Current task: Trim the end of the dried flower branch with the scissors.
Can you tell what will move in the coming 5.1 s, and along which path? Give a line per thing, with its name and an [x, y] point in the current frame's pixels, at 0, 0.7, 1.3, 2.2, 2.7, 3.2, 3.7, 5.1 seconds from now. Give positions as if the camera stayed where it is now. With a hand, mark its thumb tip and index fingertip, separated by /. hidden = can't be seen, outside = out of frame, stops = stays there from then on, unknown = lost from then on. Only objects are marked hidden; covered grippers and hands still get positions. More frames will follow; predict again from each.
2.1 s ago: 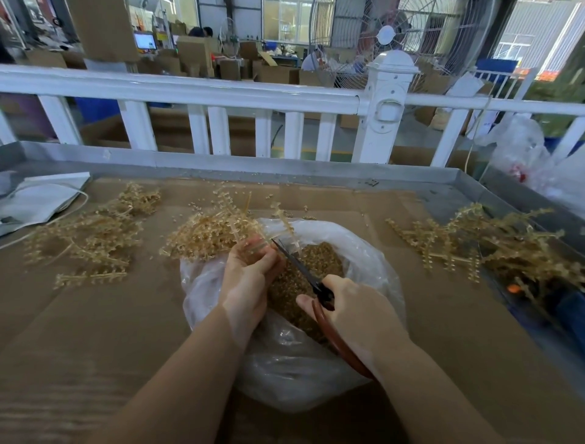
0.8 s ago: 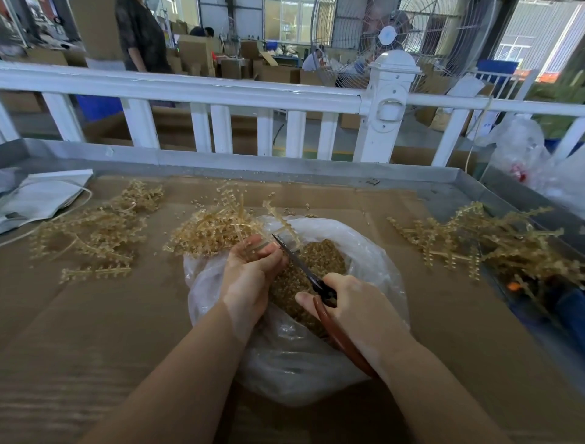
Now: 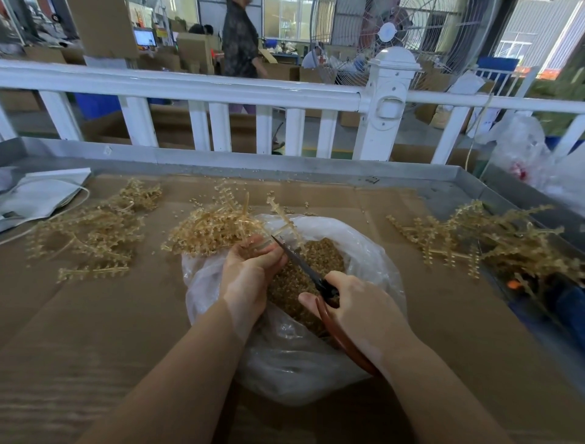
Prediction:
red-handled scissors: [327, 292] [328, 294] [329, 295] [328, 289] [325, 284] [322, 283] [320, 280] [371, 254]
golden dried flower branch: [279, 229] [279, 230] [280, 232] [290, 238] [289, 240] [288, 240] [288, 241] [280, 234]
left hand: [282, 252]/[264, 238] [282, 255]/[267, 239] [276, 243]/[268, 243] [285, 250]/[281, 248] [288, 252]/[286, 250] [287, 253]/[285, 250] [289, 255]/[288, 251] [275, 245]/[268, 243]
right hand: [297, 289]/[322, 299] [296, 291]/[318, 296] [298, 294]/[319, 297] [296, 286]/[323, 300] [293, 277]/[316, 290] [292, 280]/[316, 286] [291, 275]/[316, 286] [358, 264]/[353, 256]

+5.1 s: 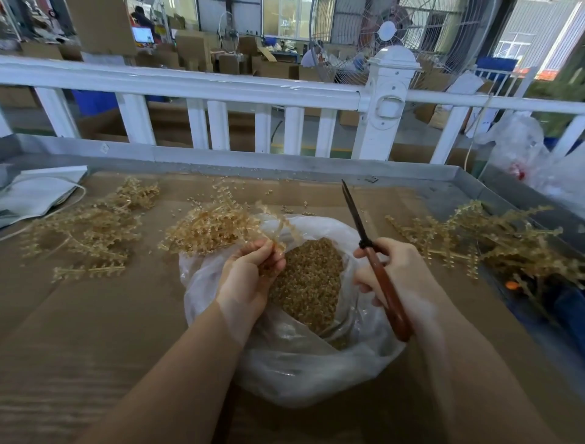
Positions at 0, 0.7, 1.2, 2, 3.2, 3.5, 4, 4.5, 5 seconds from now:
red-handled scissors: [370, 255] [324, 243] [324, 244] [331, 248] [324, 282] [322, 281] [319, 280] [321, 284] [324, 284]
golden dried flower branch: [278, 233] [295, 242] [296, 244] [300, 248] [278, 249] [278, 249] [280, 250] [280, 252] [281, 255]
left hand: [274, 245]/[266, 243] [299, 263]/[297, 256] [301, 268]/[298, 260] [300, 271]/[302, 263] [283, 252]/[282, 246] [285, 253]/[283, 245] [288, 253]/[291, 247] [285, 249]/[289, 243] [286, 248]/[288, 246]
right hand: [356, 264]/[351, 256] [307, 245]/[307, 235] [306, 249]/[307, 238] [310, 256]/[315, 241] [293, 282]/[312, 283] [288, 281]/[316, 291] [289, 277]/[310, 282] [290, 283]/[312, 284] [293, 285]/[317, 287]

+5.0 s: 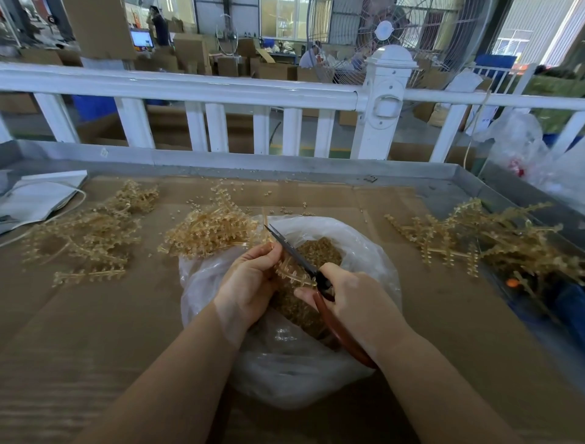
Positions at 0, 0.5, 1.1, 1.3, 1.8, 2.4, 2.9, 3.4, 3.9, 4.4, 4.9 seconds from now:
red-handled scissors: [324, 285] [324, 286] [324, 283] [325, 284] [327, 286] [328, 288] [333, 292] [337, 284] [354, 258] [334, 274] [327, 280]
golden dried flower branch: [280, 256] [281, 258] [282, 259] [282, 260] [280, 261] [280, 260] [281, 258] [284, 259] [298, 248] [305, 253] [300, 254]
left hand: [285, 249]/[287, 247] [287, 252]/[287, 247] [289, 255]/[292, 251] [290, 254]/[292, 251] [284, 257]/[288, 248] [283, 253]/[289, 247] [284, 253]/[285, 244] [287, 249]/[287, 249] [275, 265]/[287, 243] [287, 253]/[286, 246] [286, 258]/[287, 252]
right hand: [292, 286]/[317, 287] [292, 288]/[319, 293] [289, 285]/[314, 290] [291, 288]/[313, 290] [293, 293]/[317, 291] [296, 292]/[320, 293] [298, 293]/[323, 296] [304, 282]/[323, 288] [334, 256]/[340, 249] [305, 272]/[321, 264] [303, 279]/[322, 271]

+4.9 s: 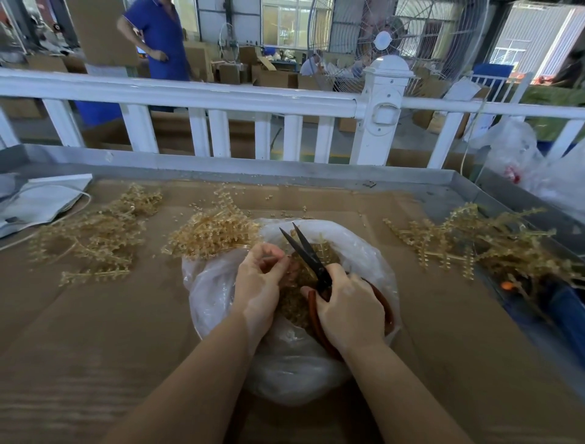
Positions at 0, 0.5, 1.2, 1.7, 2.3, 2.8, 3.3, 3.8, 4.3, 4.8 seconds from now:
red-handled scissors: [325, 281] [337, 277] [335, 290] [333, 288] [335, 293] [332, 293] [328, 291] stops
golden dried flower branch: [300, 256] [303, 252] [294, 217] [299, 221] [297, 218] [303, 232] stops
left hand: [286, 259]/[287, 254] [297, 266]/[293, 246] [283, 248]/[275, 222] [285, 253]/[280, 225] [286, 257]/[277, 230] [287, 265]/[281, 233] [288, 266]/[281, 234] [288, 268]/[282, 235] [289, 269]/[284, 239] [288, 264]/[282, 242]
right hand: [303, 281]/[321, 272] [310, 275]/[322, 273] [307, 286]/[319, 295] [302, 284]/[324, 297] [301, 291]/[325, 299] [300, 291]/[324, 301] [296, 287]/[322, 299] [294, 288]/[320, 297] [293, 283]/[315, 292] [295, 286]/[317, 291]

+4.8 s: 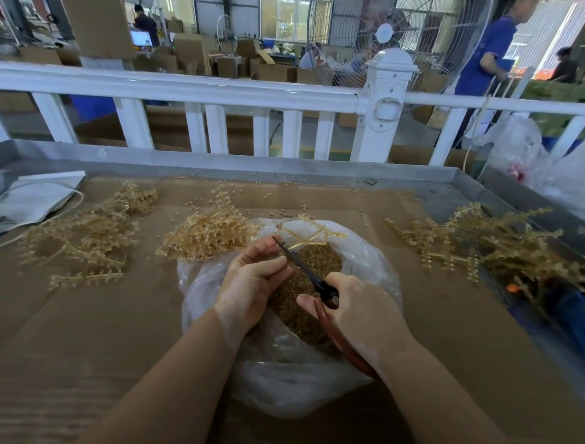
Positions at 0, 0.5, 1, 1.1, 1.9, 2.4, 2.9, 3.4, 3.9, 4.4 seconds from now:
red-handled scissors: [327, 293] [326, 292] [325, 292] [325, 292] [331, 296] [373, 293] [371, 271] [320, 255] [318, 251] [321, 249]
golden dried flower branch: [307, 236] [306, 241] [309, 239] [309, 239] [311, 241] [297, 234] [297, 242] stops
left hand: [288, 266]/[282, 244] [291, 273]/[287, 248] [291, 273]/[288, 248] [291, 273]/[288, 249] [295, 274]/[290, 252] [291, 271]/[280, 245] [293, 267]/[286, 249] [304, 280]/[297, 257] [308, 283]/[301, 264] [305, 283]/[300, 265]
right hand: [295, 290]/[318, 295] [296, 289]/[320, 295] [294, 289]/[320, 298] [293, 287]/[319, 297] [297, 298]/[319, 297] [351, 293]/[349, 291] [354, 263]/[356, 266] [305, 262]/[299, 249] [308, 260]/[303, 242] [309, 256]/[311, 235]

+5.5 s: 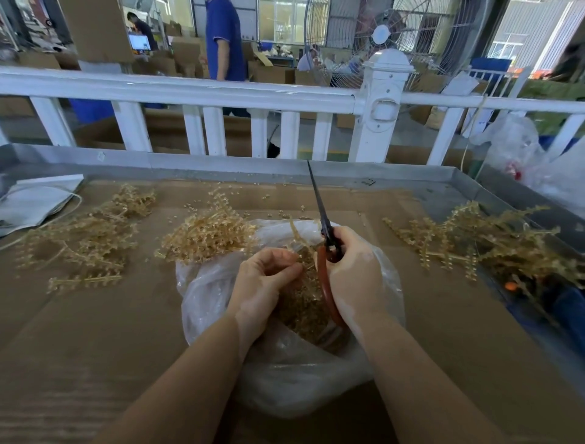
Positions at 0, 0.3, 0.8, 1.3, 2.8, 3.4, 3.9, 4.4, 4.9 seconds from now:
red-handled scissors: [331, 244] [326, 249] [324, 254] [317, 279] [317, 286] [314, 284] [317, 284] [320, 284] [325, 288]
golden dried flower branch: [303, 252] [306, 260] [302, 257] [308, 252] [308, 254] [311, 251] [312, 247] [312, 243] [309, 239]
left hand: [301, 268]/[298, 263] [307, 267]/[306, 267] [297, 264]/[295, 260] [280, 253]/[284, 246] [280, 253]/[284, 244] [279, 249]/[286, 248] [279, 248]/[285, 244] [285, 257]/[288, 244] [283, 257]/[283, 244]
right hand: [321, 244]/[319, 229] [313, 249]/[312, 239] [308, 257]/[307, 243] [294, 280]/[307, 268] [291, 289]/[310, 281] [287, 281]/[313, 281] [289, 280]/[315, 284] [295, 280]/[316, 282] [298, 289]/[318, 284]

